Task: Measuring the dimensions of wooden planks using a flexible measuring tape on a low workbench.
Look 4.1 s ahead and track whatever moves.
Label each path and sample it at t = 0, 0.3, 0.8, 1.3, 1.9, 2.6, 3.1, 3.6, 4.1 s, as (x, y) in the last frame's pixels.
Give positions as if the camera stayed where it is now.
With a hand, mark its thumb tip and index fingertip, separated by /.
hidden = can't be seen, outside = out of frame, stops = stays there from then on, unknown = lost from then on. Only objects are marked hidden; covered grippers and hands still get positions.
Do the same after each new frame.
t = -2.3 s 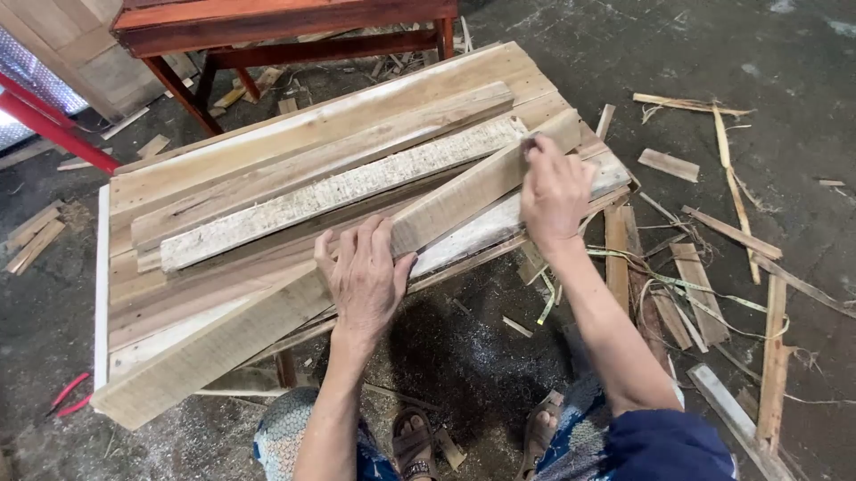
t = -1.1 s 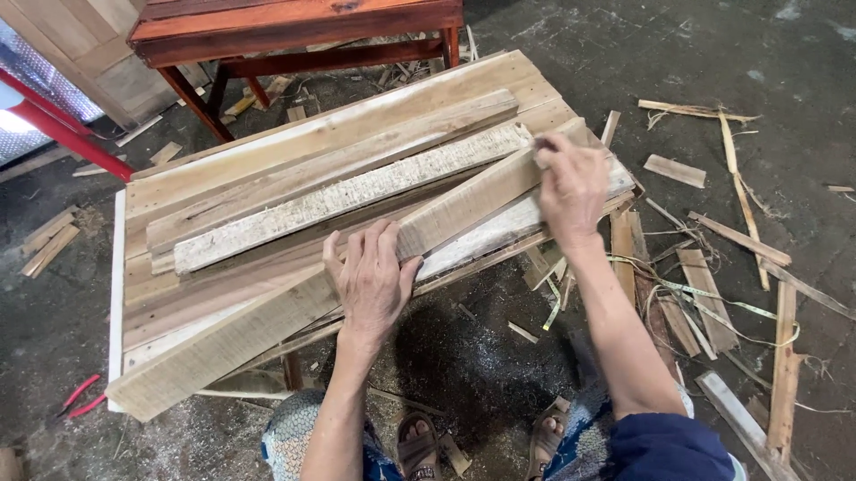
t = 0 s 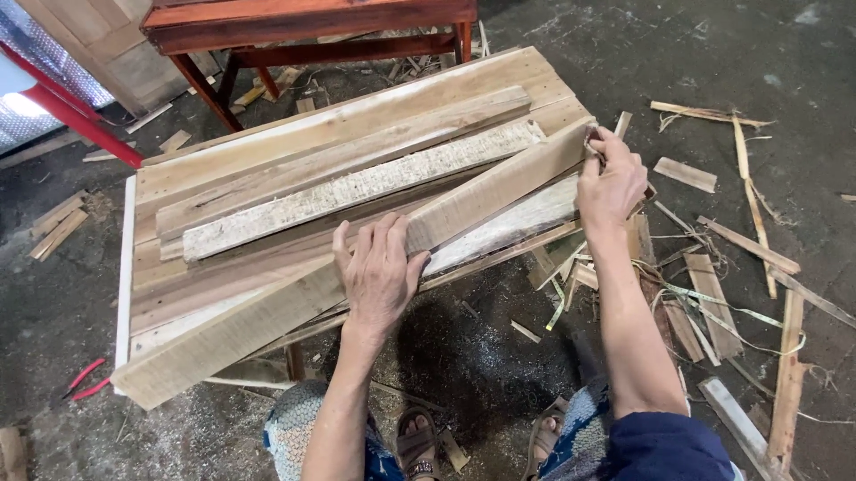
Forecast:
smooth wide wooden plank: (368, 257) (392, 236) (406, 227) (436, 198) (452, 198) (445, 196) (435, 197) stops
small dark red sandpaper piece: (590, 136) (552, 147) (552, 152) (568, 150) (523, 167) (488, 189) (492, 216) hidden hidden
left hand: (425, 255)/(403, 221) (433, 249)/(413, 211) (205, 266)/(165, 268) (242, 266)/(209, 235) (254, 271)/(211, 241) (251, 269)/(211, 238) (238, 260)/(204, 244) (307, 266)/(319, 251) (353, 267)/(364, 254)
right hand: (593, 154)/(588, 149) (561, 164)/(554, 156) (561, 164)/(555, 157) (577, 161)/(574, 157) (523, 177)/(519, 180) (493, 193)/(485, 196) (508, 234)/(495, 241) (681, 439)/(678, 442) (606, 465)/(644, 459)

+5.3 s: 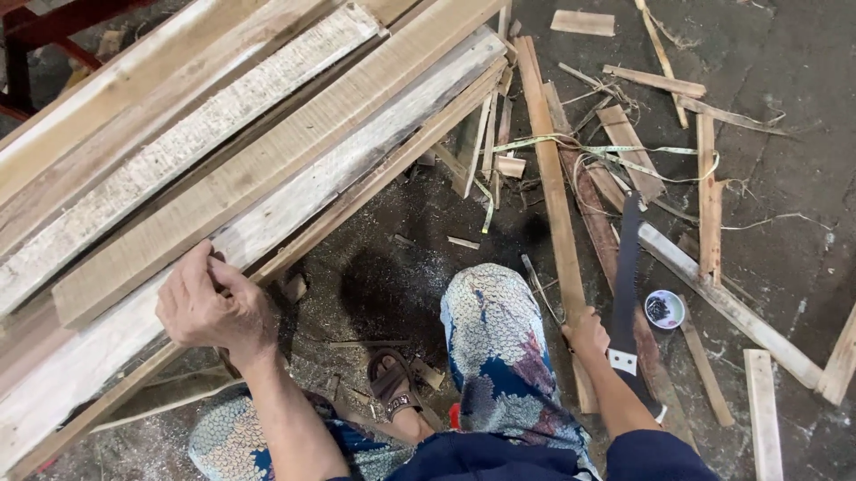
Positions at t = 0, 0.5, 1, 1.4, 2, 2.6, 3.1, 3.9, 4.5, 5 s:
long rough wooden plank: (559, 220) (594, 221) (546, 190) (456, 201) (337, 320) (266, 370) (240, 384) (302, 363) (321, 364) (315, 374)
pale green measuring tape: (602, 148) (602, 148) (602, 148) (602, 148) (578, 156) (563, 167) (563, 167) (537, 171) (510, 180) (506, 205)
small dark red sandpaper piece: hidden hidden hidden (507, 244) (548, 186) (476, 238) (494, 237) hidden hidden hidden
left hand: (205, 261)/(209, 241) (206, 256)/(211, 243) (468, 348)/(445, 281) (446, 310)/(434, 285) (225, 470)/(210, 433) outside outside outside outside outside
right hand: (561, 326)/(589, 313) (616, 271)/(604, 286) (560, 186)/(530, 204) (479, 188)/(461, 213) (542, 147)/(532, 157) (465, 205)/(459, 219) (500, 212)/(493, 221) (504, 192)/(505, 172) (488, 184)/(491, 181) (484, 220)/(478, 214)

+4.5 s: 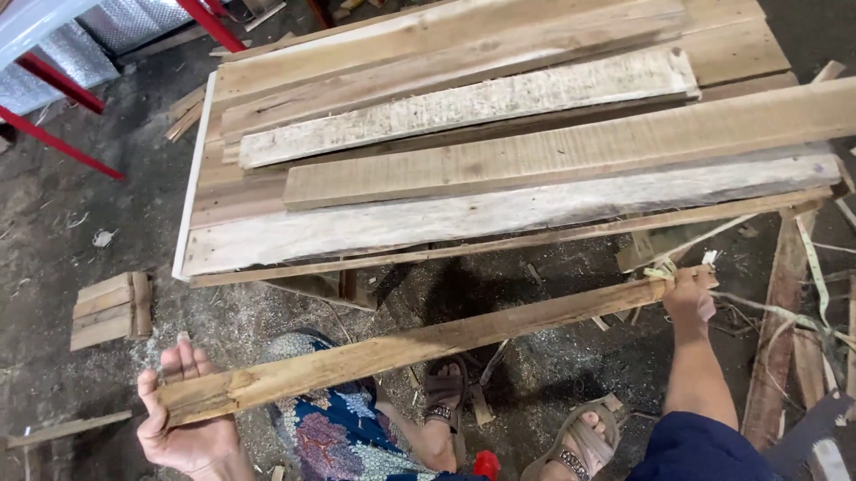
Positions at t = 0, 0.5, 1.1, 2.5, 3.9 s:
long rough wooden plank: (435, 341) (424, 345) (476, 320) (545, 246) (545, 246)
pale green measuring tape: (709, 287) (686, 309) outside (795, 396) outside
left hand: (159, 405)/(150, 374) (147, 406)/(153, 388) (60, 370)/(93, 333) (498, 310)/(533, 276) (566, 379)/(551, 338)
right hand: (671, 272)/(677, 271) (642, 304)/(639, 294) outside (849, 405)/(784, 396) (709, 462)/(664, 439)

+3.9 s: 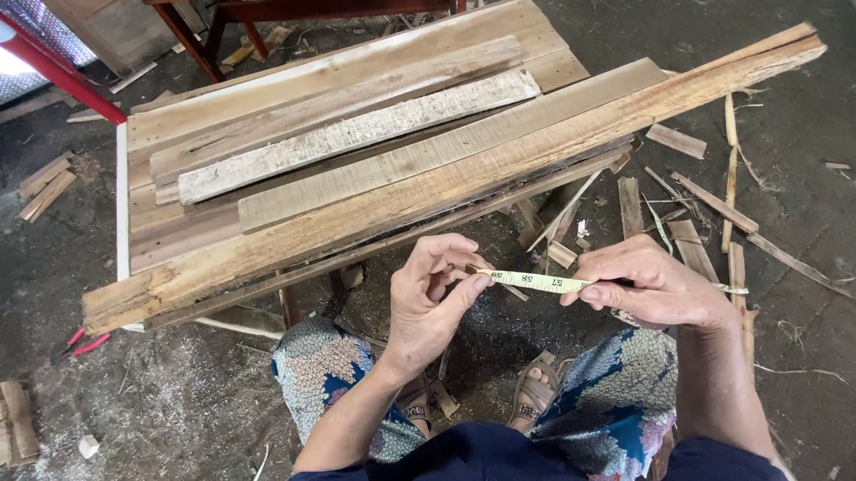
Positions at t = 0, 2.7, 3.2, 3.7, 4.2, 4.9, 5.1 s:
pale green measuring tape: (535, 282) (599, 219) (601, 214) (508, 268) (494, 247) (484, 245) (482, 244)
small dark red sandpaper piece: hidden (771, 241) (686, 268) (581, 301) (597, 275) (586, 280) (581, 281)
left hand: (491, 279)/(474, 249) (454, 254)/(455, 259) (402, 249)/(404, 249) (492, 262)/(496, 261) (439, 270)/(441, 241) (423, 272)/(422, 250) (410, 264)/(416, 248)
right hand: (583, 298)/(560, 303) (744, 188)/(744, 189) (792, 172)/(798, 162) (527, 263)/(508, 249) (552, 236)/(550, 237) (549, 235)/(550, 240) (544, 238)/(544, 239)

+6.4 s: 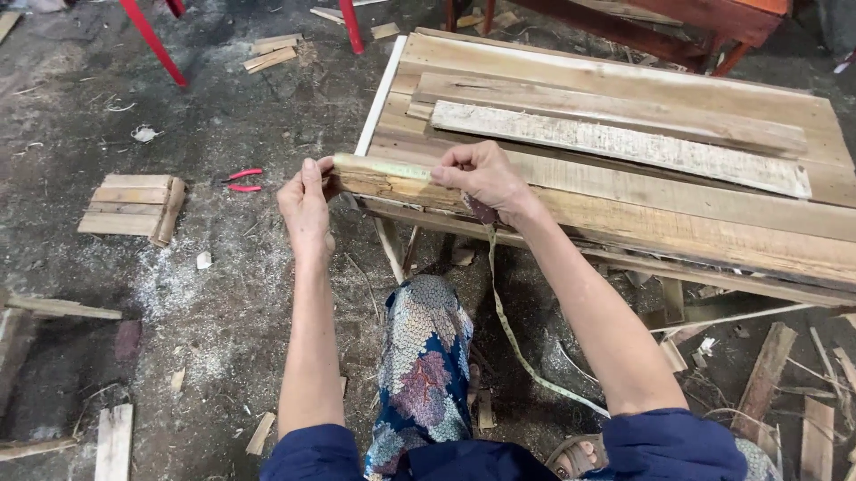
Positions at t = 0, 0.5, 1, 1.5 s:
pale green measuring tape: (435, 175) (425, 180) (429, 179) (486, 195)
small dark red sandpaper piece: (480, 208) (467, 210) (469, 209) (563, 232)
left hand: (309, 162)/(330, 159) (320, 163)/(332, 163) (343, 168)/(335, 160) (340, 170)/(335, 160)
right hand: (430, 176)/(434, 176) (425, 183)/(427, 185) (431, 182)/(433, 183) (511, 207)/(515, 208)

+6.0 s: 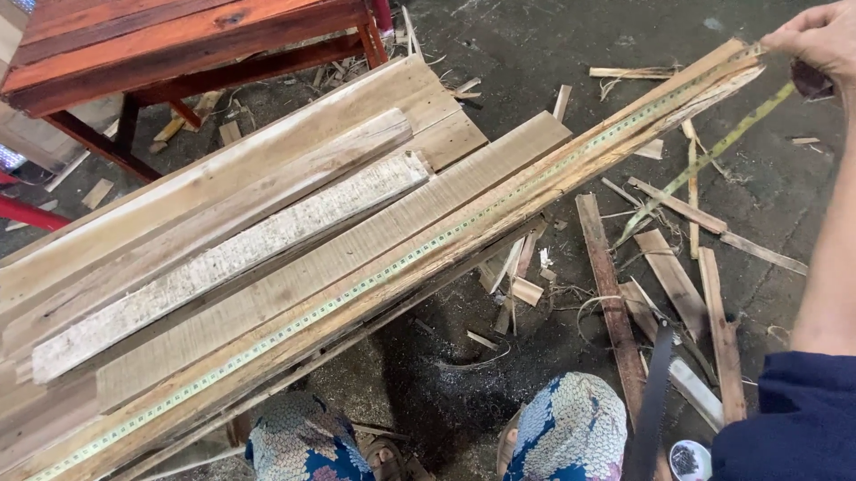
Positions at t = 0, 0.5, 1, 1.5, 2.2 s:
pale green measuring tape: (395, 269) (396, 261) (394, 264) (365, 288) (345, 310)
small dark red sandpaper piece: (811, 80) (790, 88) hidden hidden hidden
right hand: (755, 37)/(773, 45) (744, 47)/(755, 45) (484, 231)/(462, 195) (391, 332)/(357, 291) (393, 345)/(354, 306)

